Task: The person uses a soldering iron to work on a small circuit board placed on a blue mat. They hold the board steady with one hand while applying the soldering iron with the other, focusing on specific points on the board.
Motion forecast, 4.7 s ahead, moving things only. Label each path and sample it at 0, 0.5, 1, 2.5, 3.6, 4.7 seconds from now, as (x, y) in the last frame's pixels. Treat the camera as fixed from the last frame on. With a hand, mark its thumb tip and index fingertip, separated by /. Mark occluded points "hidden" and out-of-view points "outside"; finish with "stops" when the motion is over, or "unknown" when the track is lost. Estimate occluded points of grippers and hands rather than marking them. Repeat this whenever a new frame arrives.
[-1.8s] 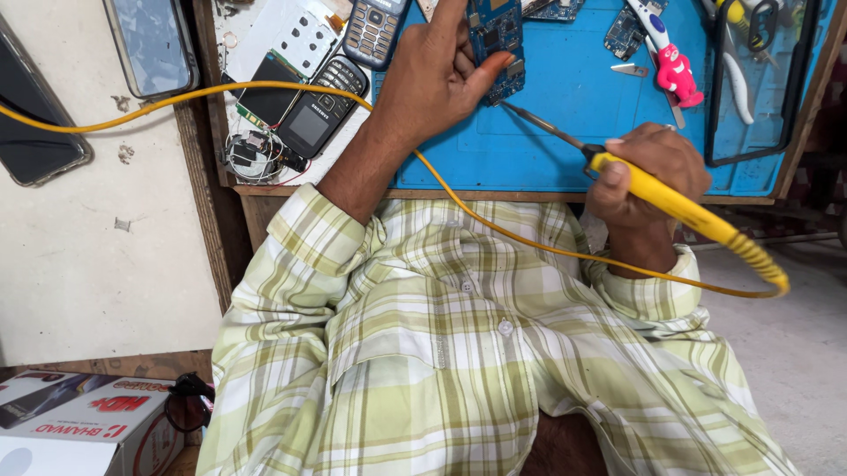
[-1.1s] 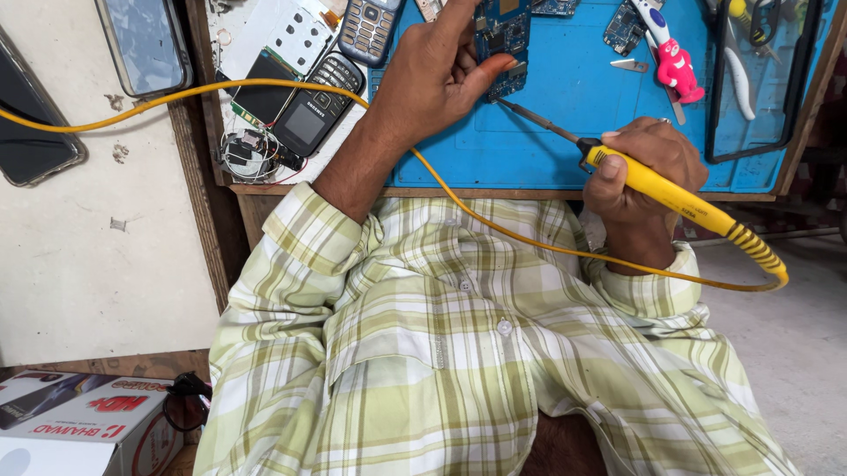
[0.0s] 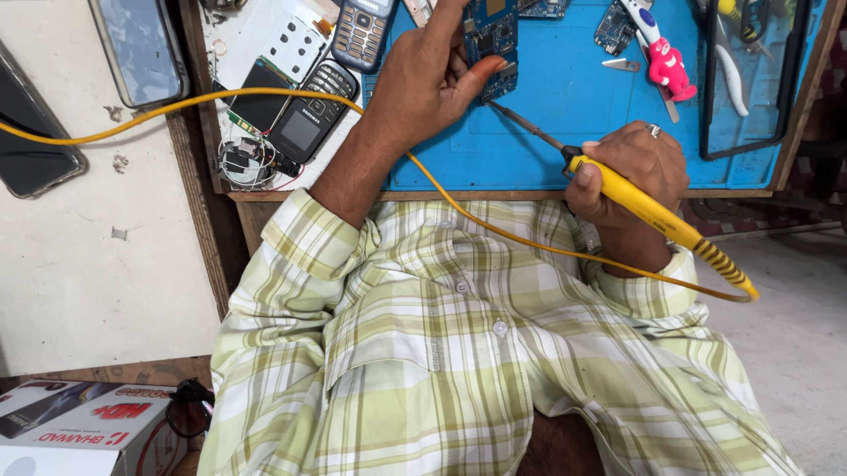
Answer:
blue phone circuit board: (491, 42) (493, 41) (509, 32) stops

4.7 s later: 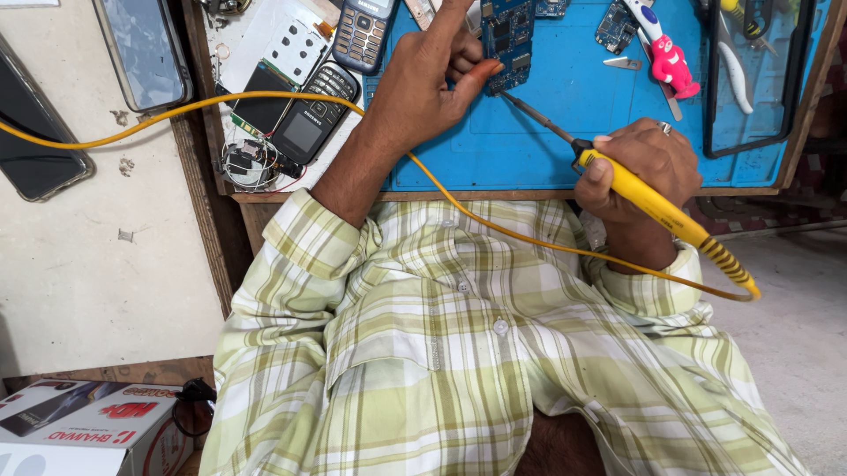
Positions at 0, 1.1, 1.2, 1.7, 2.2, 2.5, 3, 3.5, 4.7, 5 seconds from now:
yellow soldering iron: (633, 188) (637, 183) (637, 184) (635, 182) (638, 179) (638, 179) (650, 173) (638, 178) (611, 192) (612, 189)
right hand: (593, 151)/(615, 142) (598, 147)/(618, 139) (596, 151)/(616, 141) (597, 147)/(616, 138) (600, 143)/(616, 134) (597, 146)/(614, 135) (612, 142)/(628, 132) (598, 142)/(615, 134) (568, 147)/(590, 145) (571, 142)/(589, 145)

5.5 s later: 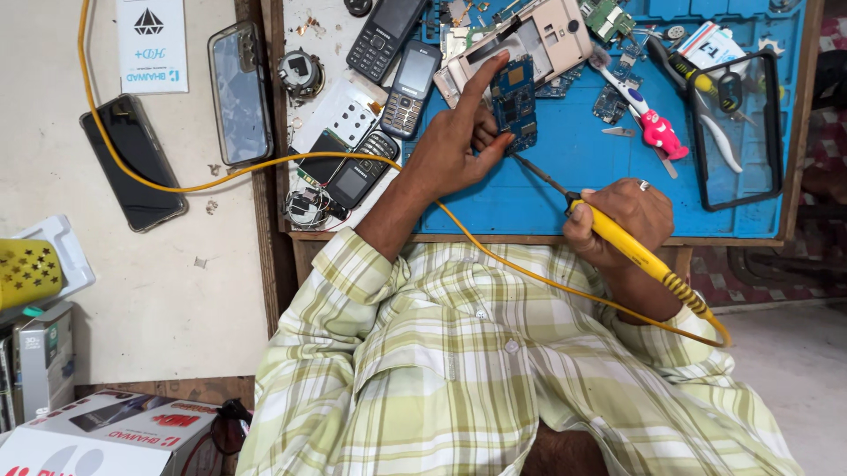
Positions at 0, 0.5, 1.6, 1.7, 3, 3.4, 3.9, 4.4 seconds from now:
yellow soldering iron: (617, 237) (616, 238) (613, 229) (614, 230) (616, 237) (619, 234) (627, 234) (638, 233)
left hand: (510, 143)/(495, 56) (508, 139)/(495, 56) (500, 119)/(488, 44) (496, 112)/(484, 46) (500, 132)/(494, 56) (509, 137)/(508, 71) (513, 138)/(504, 64) (516, 140)/(495, 62)
right hand: (578, 196)/(595, 198) (575, 198)/(592, 198) (574, 191)/(588, 190) (574, 192)/(587, 190) (578, 199)/(592, 196) (585, 200)/(600, 196) (588, 197)/(604, 197) (605, 198)/(619, 197)

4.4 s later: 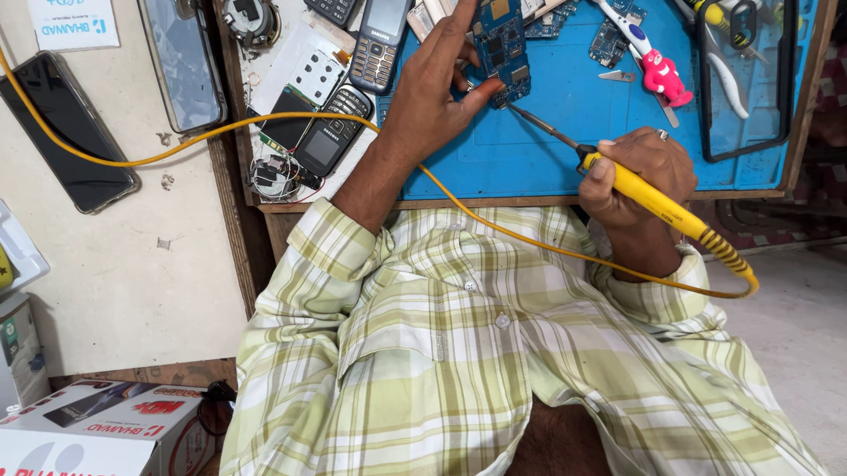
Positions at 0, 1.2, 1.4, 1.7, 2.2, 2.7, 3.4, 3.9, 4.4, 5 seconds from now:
yellow soldering iron: (635, 186) (625, 190) (625, 190) (630, 187) (641, 181) (637, 178) (642, 174) (648, 175) (644, 175) (634, 186)
left hand: (502, 88)/outside (499, 88)/outside (499, 89)/outside (501, 88)/outside (500, 89)/(478, 2) (503, 90)/(486, 8) (504, 94)/(491, 9) (502, 92)/(487, 9) (501, 88)/outside (500, 89)/(477, 1)
right hand: (600, 150)/(616, 148) (584, 148)/(599, 145) (582, 149)/(602, 146) (590, 148)/(607, 144) (605, 147)/(616, 141) (601, 145)/(610, 139) (606, 143)/(617, 141) (612, 146)/(624, 139) (607, 147)/(620, 140) (595, 147)/(609, 145)

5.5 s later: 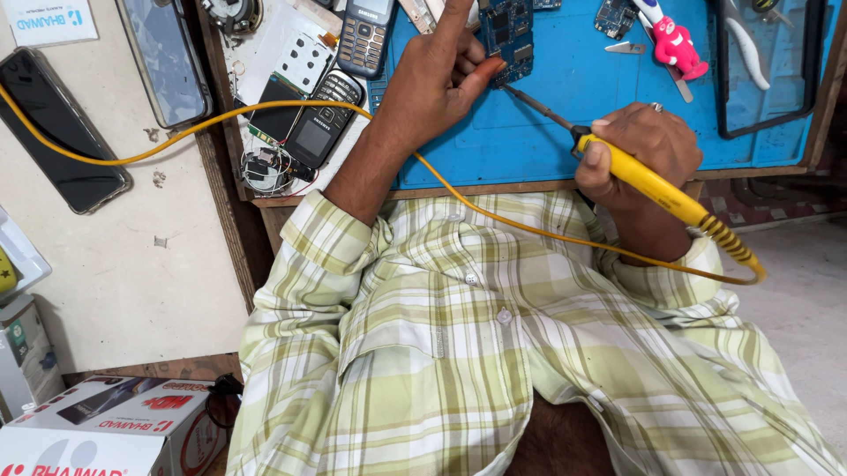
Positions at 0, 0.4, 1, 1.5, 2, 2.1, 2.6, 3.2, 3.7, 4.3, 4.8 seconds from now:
yellow soldering iron: (635, 175) (643, 168) (647, 163) (657, 152) (663, 150) (666, 147) (661, 150) (667, 151) (660, 148) (658, 152) (687, 143)
right hand: (592, 134)/(611, 125) (597, 132)/(615, 123) (600, 128)/(619, 122) (608, 127)/(622, 117) (619, 121)/(634, 110) (622, 121)/(635, 110) (615, 124)/(632, 111) (624, 126)/(640, 110) (617, 124)/(633, 111) (619, 125)/(636, 111) (646, 122)/(655, 104)

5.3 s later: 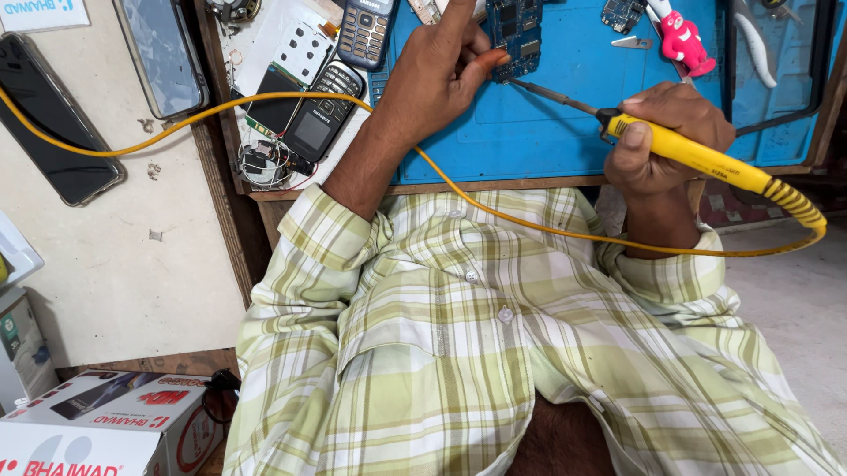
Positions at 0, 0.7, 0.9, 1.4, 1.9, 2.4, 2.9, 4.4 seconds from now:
yellow soldering iron: (672, 145) (666, 144) (659, 147) (676, 138) (675, 139) (634, 182) (642, 176) (659, 156)
right hand: (631, 125)/(648, 107) (622, 121)/(632, 104) (615, 125)/(631, 108) (636, 121)/(649, 103) (632, 122)/(643, 105) (586, 136)/(612, 131) (601, 137)/(625, 129) (622, 127)/(637, 117)

